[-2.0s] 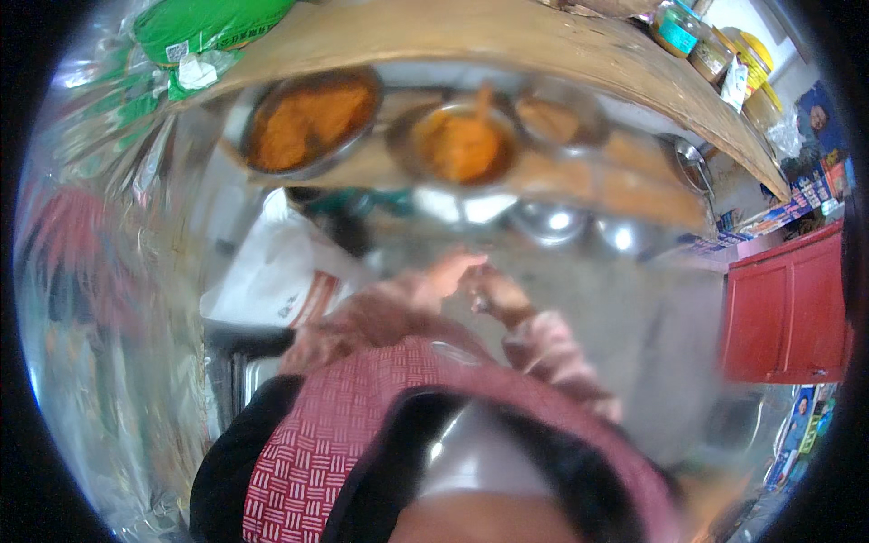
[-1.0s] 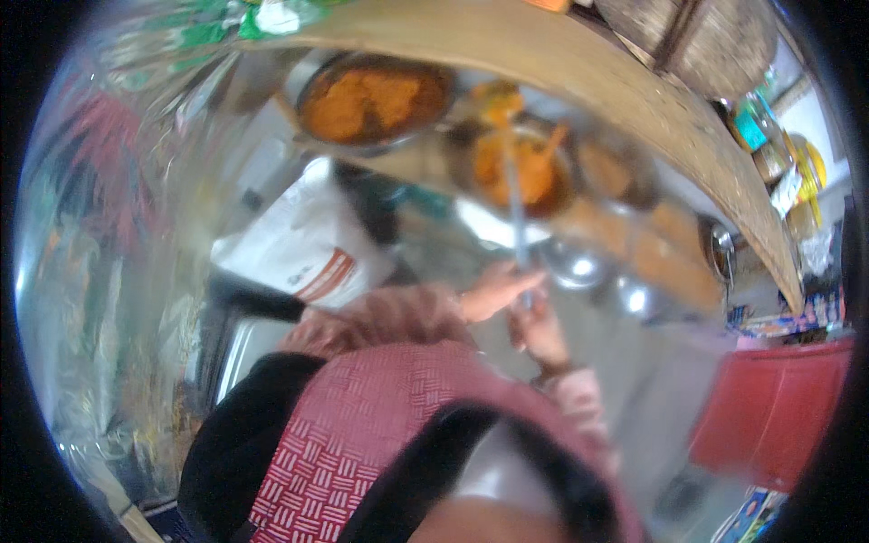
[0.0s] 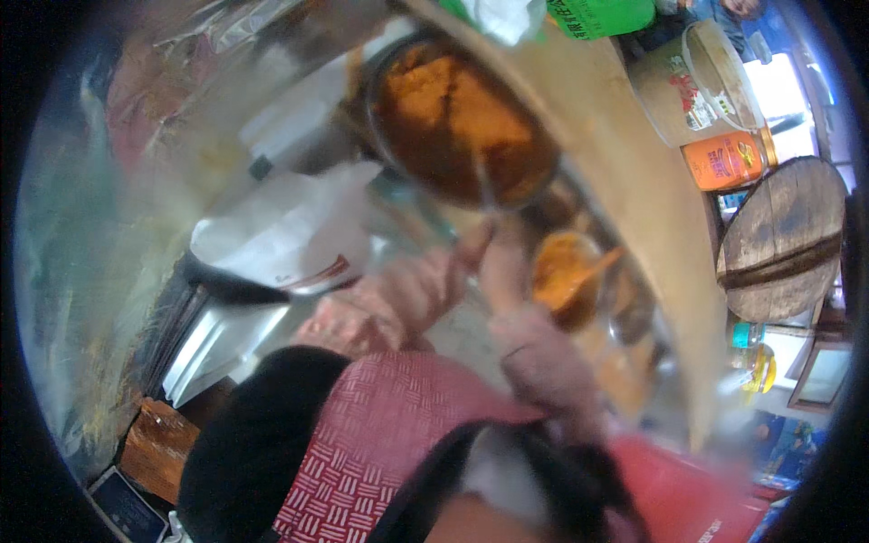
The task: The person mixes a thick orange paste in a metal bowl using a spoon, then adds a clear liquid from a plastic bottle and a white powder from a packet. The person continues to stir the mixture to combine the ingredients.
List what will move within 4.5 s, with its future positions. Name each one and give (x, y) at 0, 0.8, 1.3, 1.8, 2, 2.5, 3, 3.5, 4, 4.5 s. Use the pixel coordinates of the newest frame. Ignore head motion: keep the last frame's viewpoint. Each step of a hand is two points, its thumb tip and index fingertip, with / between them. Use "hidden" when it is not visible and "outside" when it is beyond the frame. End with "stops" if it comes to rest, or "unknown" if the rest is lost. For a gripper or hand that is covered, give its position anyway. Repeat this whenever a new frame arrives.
long-handled metal ladle: (486, 187) (463, 181) (457, 180) (451, 147) (453, 144) (462, 145) (459, 147) (454, 145) (460, 155) (472, 200)
left hand: (491, 214)/(504, 229) (467, 237)/(471, 235) (462, 210)/(456, 221) (459, 164)/(463, 175) (469, 169)/(469, 177) (464, 165)/(464, 169) (466, 174)/(464, 171) (466, 174)/(461, 171) (471, 192)/(466, 181) (473, 209)/(472, 217)
right hand: (494, 241)/(494, 238) (455, 233)/(454, 230) (443, 226)/(443, 230) (433, 219)/(440, 233) (441, 216)/(446, 225) (436, 212)/(438, 223) (435, 219)/(434, 230) (429, 226)/(428, 229) (437, 246)/(438, 251) (442, 302)/(447, 306)

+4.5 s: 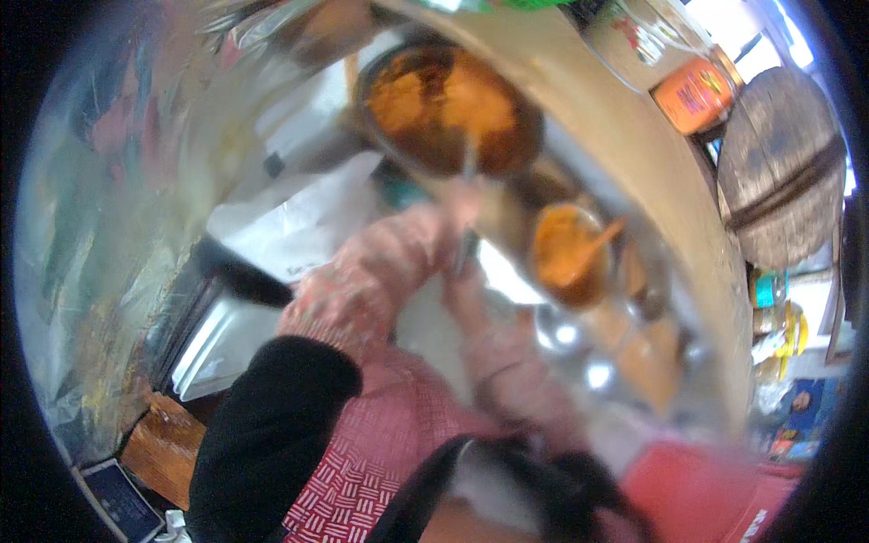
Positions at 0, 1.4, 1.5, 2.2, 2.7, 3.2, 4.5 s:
long-handled metal ladle: (470, 168) (568, 346) (576, 341) (546, 250) (477, 150) (462, 129) hidden
left hand: (475, 184)/(475, 194) (565, 351)/(557, 350) (574, 352)/(567, 350) (552, 268)/(551, 275) (487, 155)/(500, 165) (458, 138)/(473, 153) (422, 188)/(427, 195)
right hand: (444, 260)/(450, 267) (541, 397)/(532, 407) (544, 393)/(534, 403) (552, 354)/(557, 347) (518, 192)/(522, 192) (461, 156)/(465, 160) (491, 197)/(491, 206)

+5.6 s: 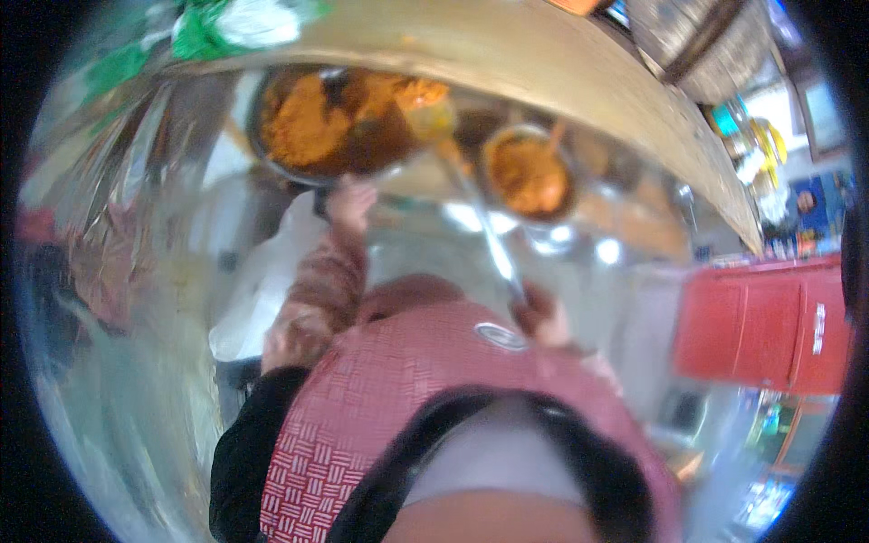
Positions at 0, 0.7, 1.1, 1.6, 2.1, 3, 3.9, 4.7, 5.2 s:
long-handled metal ladle: (471, 197) (595, 265) (591, 262) (597, 253) (601, 252) (593, 248) (348, 138) (371, 158) (371, 158)
round wooden lid: (703, 41) (703, 41) (703, 41) (703, 41) (703, 41) (703, 41) (703, 41) (709, 23) (702, 39)
left hand: (374, 197)/(371, 188) (368, 192)/(368, 183) (353, 190)/(359, 179) (349, 190)/(353, 179) (351, 183)/(352, 177) (356, 199)/(362, 186) (377, 180)/(378, 182) (345, 185)/(359, 193) (369, 268)/(373, 270)
right hand: (519, 306)/(517, 290) (602, 348)/(608, 318) (610, 336)/(614, 307) (623, 327)/(620, 298) (626, 320)/(624, 292) (609, 326)/(599, 313) (368, 152)/(365, 170) (737, 49)/(739, 55) (770, 49)/(764, 41)

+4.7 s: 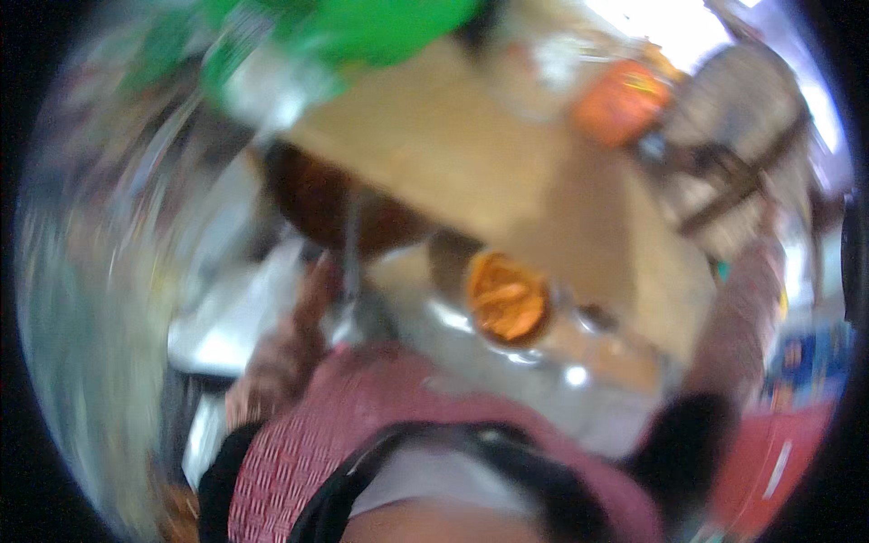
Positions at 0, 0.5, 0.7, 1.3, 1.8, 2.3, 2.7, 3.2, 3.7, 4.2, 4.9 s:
small steel bowl of orange paste: (508, 297) (508, 297) (508, 297) (508, 297) (508, 297) (508, 297) (508, 297) (508, 297) (508, 297) (508, 297) (502, 359)
round wooden lid: (733, 152) (721, 171) (741, 248) (254, 371) (315, 241) (323, 215) (355, 227) stops
left hand: (318, 260)/(330, 271) (323, 343)/(328, 345) (315, 336)/(321, 336) (240, 398)/(248, 394) (264, 433)/(265, 431) (293, 428)/(298, 428) (299, 369)/(303, 368) (408, 344)/(410, 342) (472, 327)/(471, 325) (415, 283)/(414, 282) (414, 317)/(420, 319)
right hand: (755, 183)/(756, 189) (792, 187)/(787, 176) (810, 241)/(807, 232) (298, 387)/(310, 373) (329, 193)/(343, 171) (353, 175)/(359, 158) (437, 350)/(444, 339) (553, 400)/(552, 406) (656, 411)/(656, 413) (590, 347)/(587, 345) (555, 360)/(554, 364)

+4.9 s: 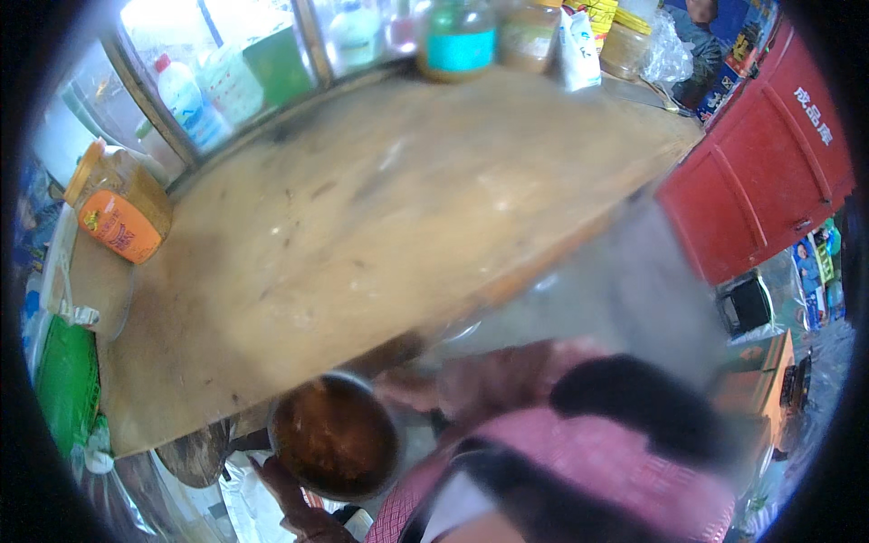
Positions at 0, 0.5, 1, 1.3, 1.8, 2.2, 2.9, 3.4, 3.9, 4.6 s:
small steel bowl of orange paste: (334, 437) (450, 525) (459, 358) (471, 462) (609, 267) (578, 98) (582, 90) stops
clear plastic jar of tan powder: (623, 49) (623, 49) (623, 49) (623, 49) (623, 49) (623, 49) (617, 42) (698, 85) (695, 114) (705, 103)
yellow screw-on jar lid: (631, 22) (631, 22) (631, 22) (631, 22) (631, 22) (631, 22) (650, 16) (762, 73) (758, 103) (766, 98)
left hand: (260, 455)/(270, 449) outside/(307, 537) (389, 429)/(383, 419) outside/(410, 535) (325, 489)/(320, 400) (461, 87)/(479, 89) (699, 167)/(706, 145) (709, 107)/(693, 92) (708, 116)/(697, 101) (719, 119)/(700, 93)
right hand: (377, 399)/(382, 401) (498, 408)/(507, 405) (540, 280)/(522, 274) (500, 371)/(481, 374) (649, 112)/(649, 147) (654, 36)/(645, 34) (640, 19)/(619, 3) (760, 69)/(730, 45) (796, 121)/(759, 67) (773, 120)/(746, 58)

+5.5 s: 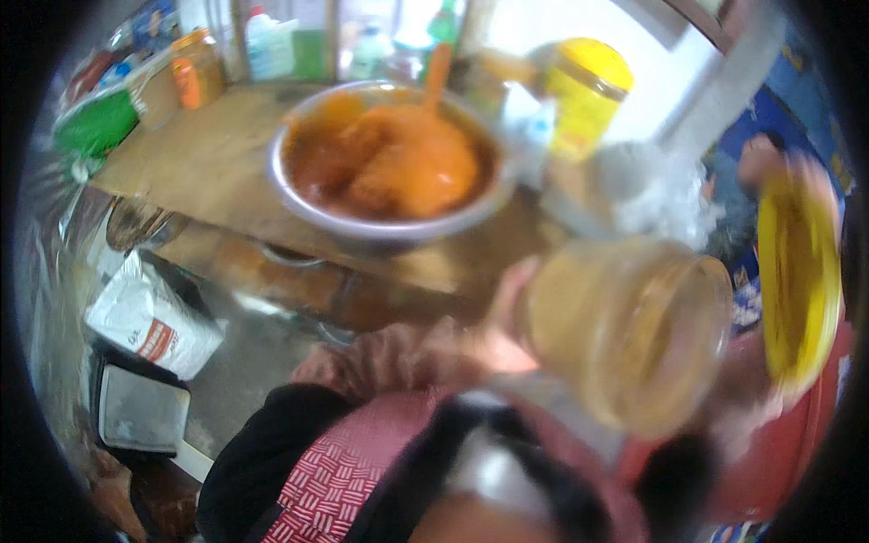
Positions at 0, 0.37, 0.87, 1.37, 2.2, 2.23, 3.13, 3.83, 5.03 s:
clear plastic jar of tan powder: (627, 330) (581, 311) (568, 285) (568, 253) (564, 244) (564, 244) (555, 249) (556, 241) (481, 275)
yellow screw-on jar lid: (797, 278) (624, 214) (629, 227) hidden hidden hidden hidden hidden (594, 238)
small spice spoon: hidden hidden hidden hidden (381, 95) (378, 89) hidden (427, 63) hidden
left hand: (526, 253)/(585, 261) (476, 251)/(537, 258) (464, 242)/(536, 239) (467, 230)/(542, 228) (465, 239)/(536, 234) (464, 239)/(536, 234) (463, 235)/(521, 225) (463, 236)/(528, 225) (413, 260)/(472, 255)
right hand: (812, 262)/(785, 170) (630, 214)/(637, 172) (607, 308)/(594, 274) (617, 269)/(601, 253) (365, 68)/(393, 72) (367, 64)/(393, 67) (561, 266)/(548, 256) (460, 65)/(455, 65) (604, 262)/(578, 191)

